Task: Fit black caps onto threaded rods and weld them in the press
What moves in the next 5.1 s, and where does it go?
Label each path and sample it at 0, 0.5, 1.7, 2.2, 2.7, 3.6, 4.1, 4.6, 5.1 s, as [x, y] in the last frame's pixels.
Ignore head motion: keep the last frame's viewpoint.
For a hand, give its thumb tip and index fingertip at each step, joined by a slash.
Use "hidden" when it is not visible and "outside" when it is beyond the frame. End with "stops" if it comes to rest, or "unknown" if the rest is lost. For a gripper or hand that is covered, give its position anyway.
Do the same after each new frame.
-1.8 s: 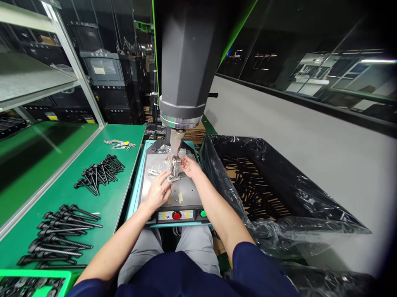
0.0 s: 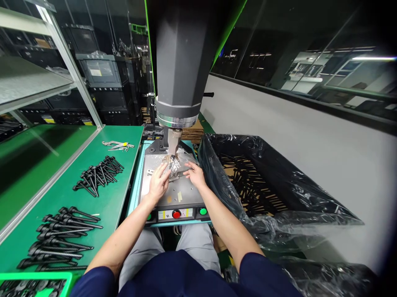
black threaded rod: [173, 163] [173, 163] [173, 163] [173, 163] [173, 163] [173, 163] [173, 163] [173, 164] [177, 185]
left hand: [167, 177]/[172, 171] [168, 177]/[174, 172] [165, 185]/[170, 174] [146, 214]/[138, 203] [146, 214]/[138, 203] [160, 200]/[156, 188] [175, 182]/[168, 166] [172, 176]/[166, 161] [167, 188]/[164, 177]
right hand: [189, 170]/[187, 159] [190, 173]/[189, 163] [196, 177]/[201, 165] [206, 209]/[211, 197] [205, 211]/[212, 200] [203, 198]/[202, 195] [178, 174]/[176, 168] [173, 158]/[172, 156] [182, 176]/[180, 174]

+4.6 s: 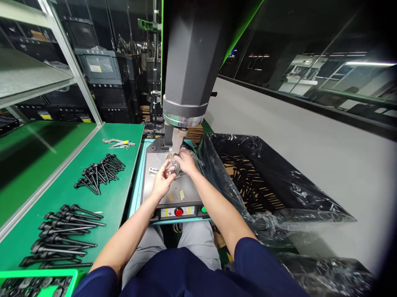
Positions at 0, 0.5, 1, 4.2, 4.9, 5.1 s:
black threaded rod: [176, 163] [182, 184] [124, 179] hidden hidden hidden
black round cap: hidden hidden hidden [164, 191] [171, 189] [173, 188]
left hand: [176, 174]/[170, 160] [170, 186]/[167, 176] [132, 188]/[132, 190] [164, 194]/[163, 189] [172, 191]/[171, 186] [173, 191]/[174, 187]
right hand: [175, 156]/[175, 154] [187, 174]/[184, 172] [166, 188]/[164, 180] [267, 236]/[258, 229] [188, 212]/[183, 220] [189, 211]/[187, 223]

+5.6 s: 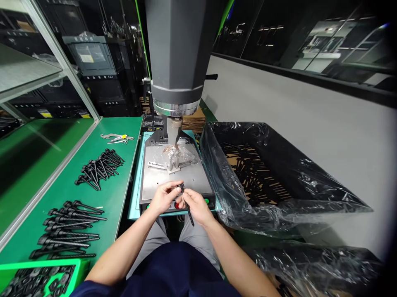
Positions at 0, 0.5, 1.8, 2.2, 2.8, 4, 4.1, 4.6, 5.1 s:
clear plastic film: [176, 156] [177, 155] [166, 153] [168, 154] [172, 154] [175, 155] stops
black threaded rod: [187, 205] [180, 165] [171, 156] stops
left hand: [182, 189]/[183, 183] [171, 170]/[164, 161] [164, 162]/[160, 153] [165, 163]/[162, 154] [168, 167]/[165, 159] [166, 175]/[157, 164] [159, 181]/[151, 172] [151, 202]/[147, 196] [148, 207]/[142, 198]
right hand: [182, 192]/[178, 198] [178, 166]/[177, 162] [172, 148]/[172, 148] [171, 148]/[173, 148] [194, 140]/[188, 144] [197, 155]/[193, 160] [201, 162]/[197, 167] [207, 199]/[213, 192] [207, 201]/[214, 190]

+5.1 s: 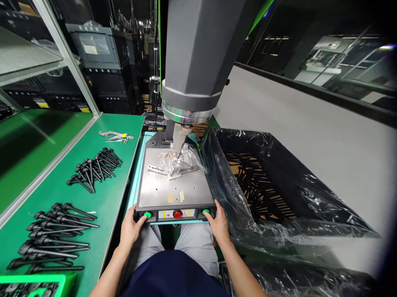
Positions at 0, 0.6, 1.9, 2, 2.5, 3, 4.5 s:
black threaded rod: [176, 160] [176, 160] [176, 160] [176, 160] [174, 162] [178, 183] hidden
left hand: [144, 214]/[138, 203] [145, 214]/[137, 203] [174, 175]/[163, 156] [174, 172]/[166, 157] [169, 165]/[163, 153] [168, 183]/[163, 170] [79, 231]/[77, 234]
right hand: [206, 210]/[214, 199] [206, 211]/[214, 199] [194, 196]/[193, 192] [188, 187]/[186, 184] [175, 154]/[174, 152] [183, 184]/[187, 174] [152, 211]/[152, 196]

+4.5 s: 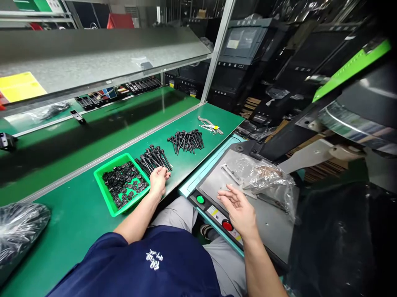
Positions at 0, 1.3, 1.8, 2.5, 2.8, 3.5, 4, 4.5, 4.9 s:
clear plastic film: [264, 177] [264, 177] [264, 177] [264, 177] [264, 177] [264, 177] [272, 177] [259, 172] [253, 169]
black threaded rod: hidden hidden hidden [276, 229] [253, 212] [264, 234] [287, 201] [275, 183] [273, 178]
black round cap: hidden hidden [146, 174] [240, 191] [253, 204] [261, 209] hidden hidden hidden
left hand: [166, 167]/[164, 168] [131, 191]/[131, 189] [148, 176]/[146, 173] [238, 194]/[236, 187] [249, 207]/[249, 202] [256, 213]/[261, 208] [273, 202]/[264, 178] [249, 183]/[249, 176] [250, 180]/[252, 176]

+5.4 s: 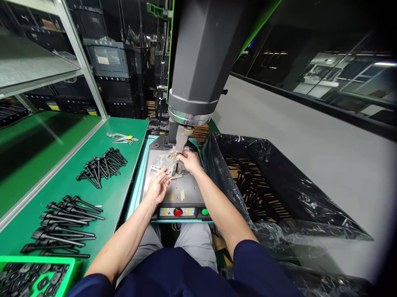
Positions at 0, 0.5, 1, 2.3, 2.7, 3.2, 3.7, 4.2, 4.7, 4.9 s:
clear plastic film: [169, 161] [170, 161] [179, 152] [171, 161] stops
left hand: [166, 173]/[166, 168] [166, 175]/[166, 170] [167, 171]/[167, 167] [168, 173]/[165, 169] [147, 200]/[141, 192] [148, 209]/[140, 199] [148, 209]/[140, 199] [147, 207]/[139, 197] [173, 179]/[163, 161] [175, 172]/[166, 157]
right hand: [179, 156]/[178, 155] [188, 149]/[186, 150] [197, 141]/[201, 138] [202, 153]/[199, 156] [207, 184]/[210, 181] [205, 211]/[212, 198] [205, 211]/[212, 198] [205, 210]/[213, 198] [213, 202]/[217, 194] [205, 201]/[208, 192]

